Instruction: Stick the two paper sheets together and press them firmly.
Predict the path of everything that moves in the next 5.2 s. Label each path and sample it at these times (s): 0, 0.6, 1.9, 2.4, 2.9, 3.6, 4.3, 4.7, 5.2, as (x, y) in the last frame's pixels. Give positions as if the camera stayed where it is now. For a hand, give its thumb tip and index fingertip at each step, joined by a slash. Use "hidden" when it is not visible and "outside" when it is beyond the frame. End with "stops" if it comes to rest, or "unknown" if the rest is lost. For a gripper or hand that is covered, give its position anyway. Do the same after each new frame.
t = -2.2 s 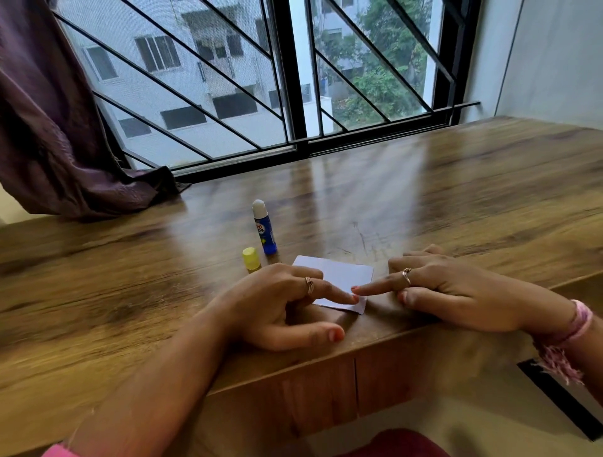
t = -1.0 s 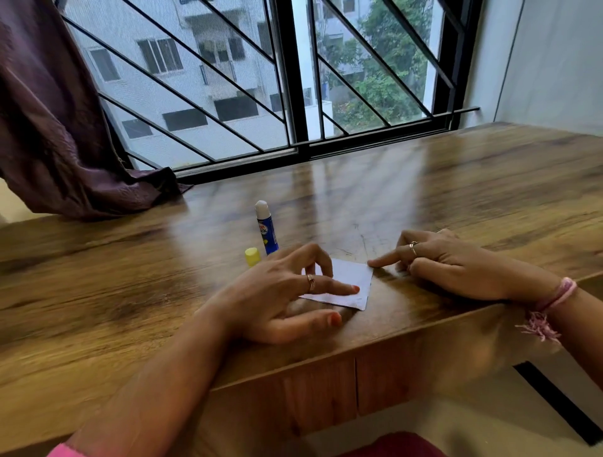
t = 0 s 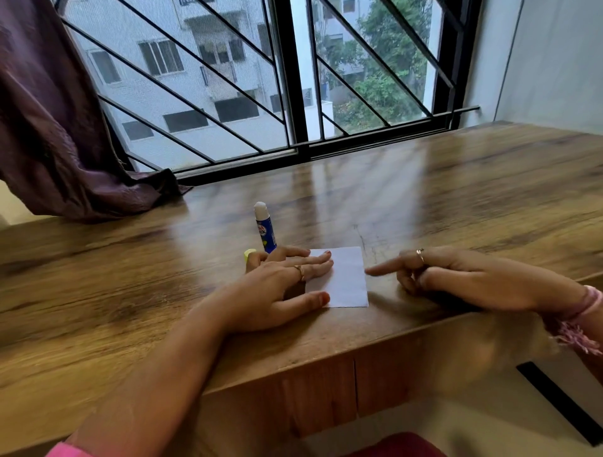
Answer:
white paper sheets: (336, 277) (336, 276) (336, 276) (333, 270) (339, 276) (342, 275) (339, 267) stops
left hand: (328, 294)/(338, 257) (351, 317)/(367, 293) (352, 307)/(339, 287) (342, 285)/(312, 275) (336, 285)/(330, 237) (350, 335)/(362, 297) (342, 299)/(345, 292) (341, 295)/(333, 290) (240, 203)/(231, 206)
right hand: (410, 276)/(365, 273) (398, 286)/(351, 288) (381, 243)/(348, 240) (389, 261)/(364, 261) (392, 277)/(356, 268) (392, 291)/(355, 294) (404, 269)/(366, 262) (406, 270)/(370, 277) (369, 282)/(337, 263)

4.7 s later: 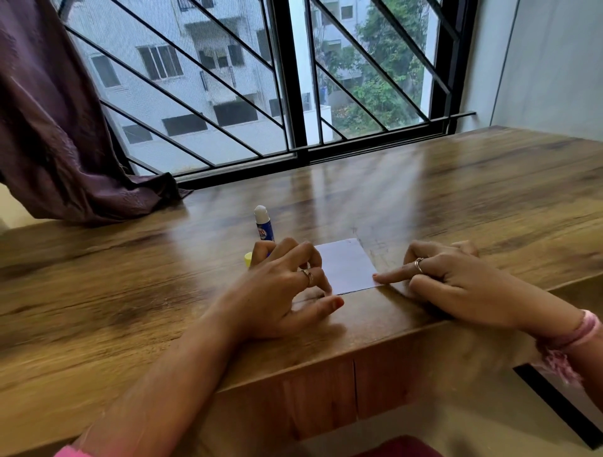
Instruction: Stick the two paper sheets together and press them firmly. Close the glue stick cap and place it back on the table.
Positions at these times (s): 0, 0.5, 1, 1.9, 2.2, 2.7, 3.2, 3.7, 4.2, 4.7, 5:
white paper sheets: (345, 267) (343, 268) (342, 251) (350, 241) stops
blue glue stick: (266, 231) (266, 231) (266, 231) (264, 236) (265, 239) (262, 233) (273, 241) (285, 250) (278, 246) (281, 247) (285, 249)
left hand: (340, 297)/(332, 292) (241, 206)/(232, 210) (217, 236)/(226, 231) (266, 244)/(261, 224) (265, 240)/(267, 228) (275, 233)/(267, 222) (282, 242)/(284, 223) (287, 240)/(302, 226) (279, 233)/(295, 220) (282, 235)/(297, 224) (282, 239)/(300, 224)
right hand: (404, 272)/(368, 279) (368, 284)/(336, 266) (362, 256)/(340, 248) (350, 241)/(327, 223) (347, 246)/(324, 226) (344, 250)/(322, 233) (296, 277)/(289, 253) (292, 276)/(290, 278) (282, 281)/(288, 269) (281, 275)/(284, 270) (277, 280)/(299, 269)

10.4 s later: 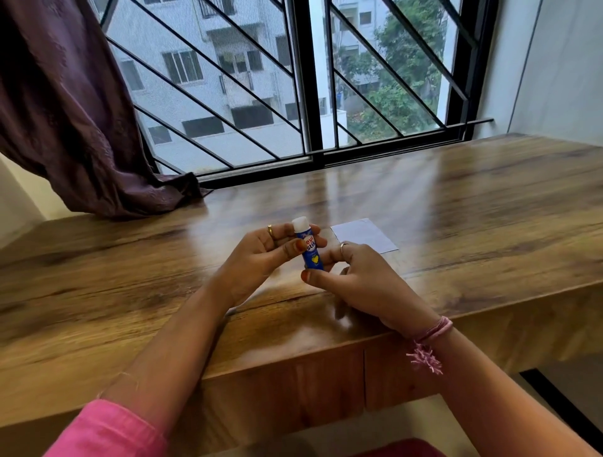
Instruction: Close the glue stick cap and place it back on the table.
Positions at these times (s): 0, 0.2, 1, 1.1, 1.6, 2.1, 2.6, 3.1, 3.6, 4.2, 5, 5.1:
blue glue stick: (309, 248) (310, 248) (314, 245) (314, 246) (311, 246) (305, 250) (309, 240) (310, 242) (313, 242) (298, 229) (304, 215) (305, 216)
yellow glue stick cap: hidden hidden (271, 257) (271, 257) (271, 220) (288, 230) (297, 214) (304, 212) (309, 214) (288, 206) (302, 195) (302, 195)
left hand: (301, 242)/(317, 228) (304, 242)/(320, 229) (256, 210)/(260, 208) (278, 232)/(273, 226) (263, 214)/(263, 212) (282, 225)/(281, 220) (310, 243)/(299, 204) (317, 254)/(303, 202) (323, 280)/(307, 205) (310, 252)/(288, 197) (311, 231)/(293, 210) (312, 231)/(295, 212)
right hand: (300, 274)/(306, 267) (298, 275)/(313, 268) (307, 269)/(316, 256) (308, 270)/(317, 255) (307, 270)/(313, 255) (304, 272)/(306, 255) (301, 267)/(310, 241) (305, 276)/(324, 225) (311, 272)/(332, 229) (313, 266)/(330, 237) (373, 248)/(374, 243) (373, 249)/(370, 245)

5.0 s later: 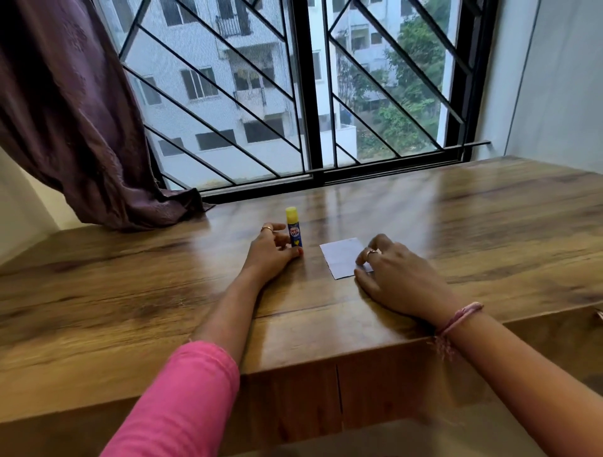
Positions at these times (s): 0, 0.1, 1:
right hand: (355, 268)/(358, 263) (354, 269)/(354, 264) (363, 270)/(365, 242)

